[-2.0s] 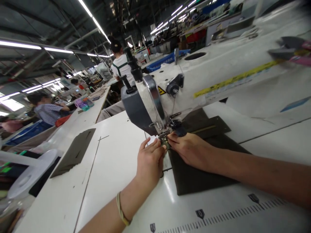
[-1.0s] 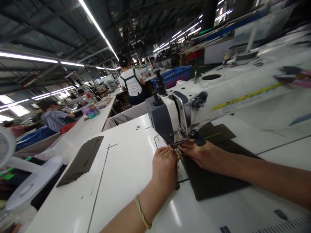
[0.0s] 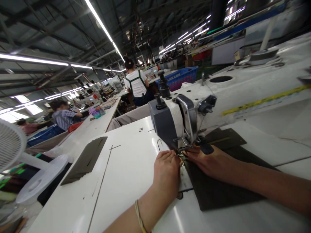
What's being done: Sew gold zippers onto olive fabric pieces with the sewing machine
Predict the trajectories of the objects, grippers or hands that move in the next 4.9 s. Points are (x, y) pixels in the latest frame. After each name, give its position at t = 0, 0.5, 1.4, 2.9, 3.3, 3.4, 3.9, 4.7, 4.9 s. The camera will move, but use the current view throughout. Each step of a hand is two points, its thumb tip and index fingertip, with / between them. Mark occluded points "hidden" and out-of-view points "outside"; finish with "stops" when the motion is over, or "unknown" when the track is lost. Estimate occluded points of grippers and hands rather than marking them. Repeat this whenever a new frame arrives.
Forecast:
olive fabric piece with gold zipper: (225, 176) (226, 176) outside hidden hidden hidden hidden hidden hidden
olive fabric piece with gold zipper: hidden hidden hidden hidden hidden hidden (291, 212) hidden outside
slotted olive fabric strip: hidden hidden hidden hidden hidden hidden (139, 178) (140, 188) (140, 188)
left hand: (183, 159)/(183, 162) (180, 160)/(182, 163) (134, 228)/(126, 212) unknown
right hand: (191, 157)/(184, 162) (187, 157)/(184, 152) unknown

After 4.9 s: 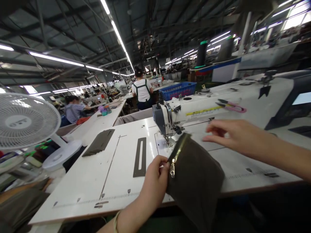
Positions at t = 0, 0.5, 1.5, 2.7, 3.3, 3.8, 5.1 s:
olive fabric piece with gold zipper: (195, 180) (193, 181) (196, 174) (192, 166) (197, 173) (198, 172) (198, 161)
slotted olive fabric strip: (140, 157) (140, 157) (140, 157) (140, 157) (153, 183) (158, 178) (173, 168)
left hand: (169, 166)/(172, 167) (175, 184)/(172, 164) (187, 184)/(172, 153) (185, 185)/(173, 152) (154, 214)/(156, 179) (147, 179)/(157, 167) (168, 156)/(171, 155)
right hand: (204, 141)/(212, 138) (186, 156)/(190, 153) (185, 151)/(180, 140) (178, 169)/(169, 154) (178, 162)/(170, 153) (179, 161)/(172, 151) (176, 159)/(171, 149)

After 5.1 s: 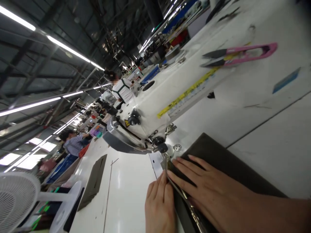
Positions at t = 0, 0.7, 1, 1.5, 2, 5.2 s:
olive fabric piece with gold zipper: (219, 184) (223, 195) (217, 197) (204, 172) (199, 155) (195, 152)
slotted olive fabric strip: (185, 201) (195, 208) (194, 204) (188, 185) (186, 174) (176, 164)
left hand: (168, 191)/(174, 181) (173, 193)/(178, 183) (176, 192)/(179, 182) (173, 175)/(176, 167) (169, 169)/(174, 164) (170, 170)/(171, 165)
right hand: (181, 195)/(168, 176) (193, 195)/(170, 179) (195, 197)/(169, 183) (188, 179)/(164, 169) (195, 173)/(175, 166) (189, 185)/(183, 190)

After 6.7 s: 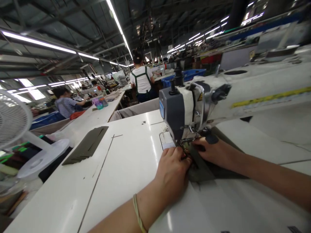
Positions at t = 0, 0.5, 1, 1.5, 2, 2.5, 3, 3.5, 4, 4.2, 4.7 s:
olive fabric piece with gold zipper: (216, 159) (219, 156) (218, 157) (219, 154) (222, 155) (218, 149) (213, 143) (214, 146) (216, 146) (214, 144) (213, 142)
slotted olive fabric strip: (193, 161) (196, 158) (196, 158) (196, 157) (194, 157) (192, 156) (187, 151) (188, 149) (190, 152) (188, 150) (186, 152)
left hand: (188, 166)/(191, 163) (188, 167)/(192, 163) (188, 167)/(191, 163) (186, 168)/(192, 163) (191, 174)/(195, 171) (188, 165)/(190, 166) (178, 161)/(184, 158) (180, 162)/(189, 159) (185, 164)/(189, 164) (183, 162)/(186, 163) (184, 161)/(185, 158)
right hand: (194, 146)/(194, 153) (195, 145)/(195, 151) (196, 145)/(194, 149) (197, 152)/(194, 153) (211, 176)/(192, 170) (207, 164)/(190, 163) (196, 158)/(189, 160) (199, 163)/(186, 164) (200, 164)/(187, 167) (198, 162)/(187, 165) (200, 154)/(187, 152)

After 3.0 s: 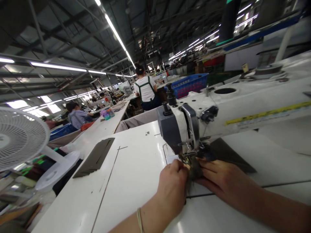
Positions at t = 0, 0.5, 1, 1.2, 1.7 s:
left hand: (184, 176)/(189, 173) (185, 178)/(193, 174) (190, 179)/(195, 179) (188, 178)/(192, 179) (189, 176)/(190, 173)
right hand: (200, 175)/(194, 176) (205, 179)/(191, 179) (204, 181)/(192, 183) (202, 178)/(193, 181) (203, 170)/(191, 166)

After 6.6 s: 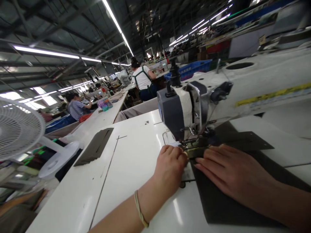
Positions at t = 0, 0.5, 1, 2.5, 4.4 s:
olive fabric piece with gold zipper: (238, 180) (240, 181) (239, 179) (229, 193) (246, 199)
slotted olive fabric strip: (226, 144) (228, 142) (225, 140) (208, 174) (206, 198)
left hand: (186, 160)/(186, 159) (185, 157)/(186, 160) (185, 154)/(184, 158) (193, 195)/(198, 193) (190, 177)/(190, 175)
right hand: (200, 162)/(195, 161) (198, 159)/(188, 151) (197, 156)/(189, 151) unknown

